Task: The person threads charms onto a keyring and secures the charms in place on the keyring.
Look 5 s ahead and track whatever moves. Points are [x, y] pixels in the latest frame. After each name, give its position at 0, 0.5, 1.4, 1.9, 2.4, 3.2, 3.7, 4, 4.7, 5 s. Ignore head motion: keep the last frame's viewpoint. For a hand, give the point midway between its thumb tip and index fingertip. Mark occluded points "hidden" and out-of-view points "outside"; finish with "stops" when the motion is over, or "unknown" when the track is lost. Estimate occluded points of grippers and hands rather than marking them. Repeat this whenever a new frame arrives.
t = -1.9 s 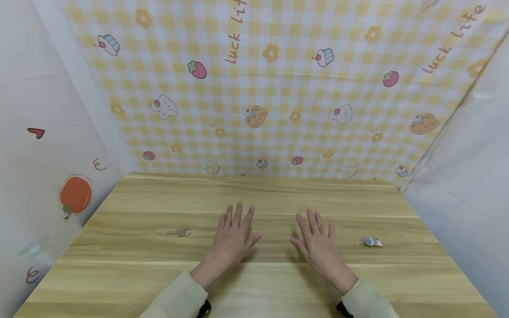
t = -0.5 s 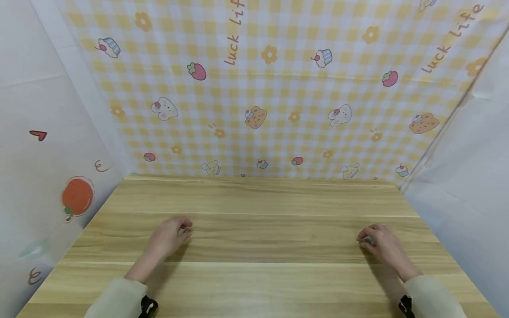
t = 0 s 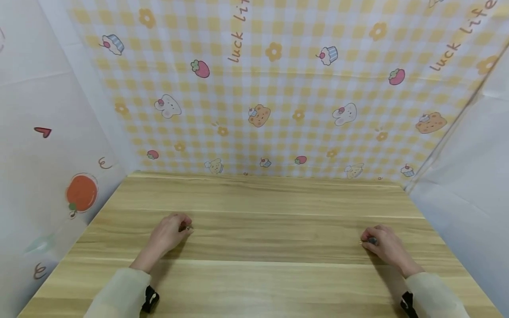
metal key on a keyring: [184, 229] [187, 229] [243, 234] [276, 243] [277, 244] [278, 244] [279, 247] stops
blue and pink charm with clasp: [372, 240] [371, 241] [300, 242] [290, 254] [289, 254] [288, 257] [294, 256] [295, 256] [297, 258] [298, 260]
left hand: [186, 231] [186, 233] [237, 227] [271, 237] [274, 238] [275, 237] [279, 241] [279, 239] [280, 242] [281, 245]
right hand: [362, 245] [361, 245] [309, 235] [280, 241] stops

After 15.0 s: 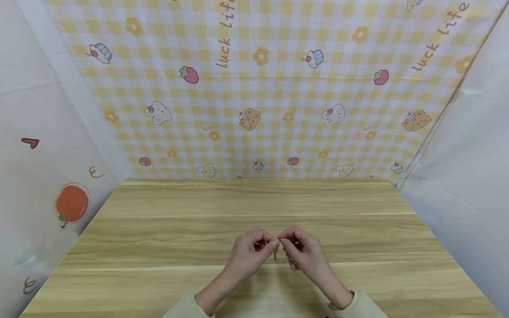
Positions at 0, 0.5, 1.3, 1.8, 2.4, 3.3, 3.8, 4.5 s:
metal key on a keyring: [275, 251] [275, 250] [277, 248] [280, 250] [268, 251] [259, 246] stops
blue and pink charm with clasp: [291, 261] [291, 261] [292, 260] [292, 261] [292, 262] [286, 247] stops
left hand: [275, 247] [274, 247] [275, 245] [275, 246] [267, 242] [256, 246] [254, 248] [252, 250]
right hand: [277, 243] [276, 243] [277, 241] [277, 242] [274, 251] [279, 251] stops

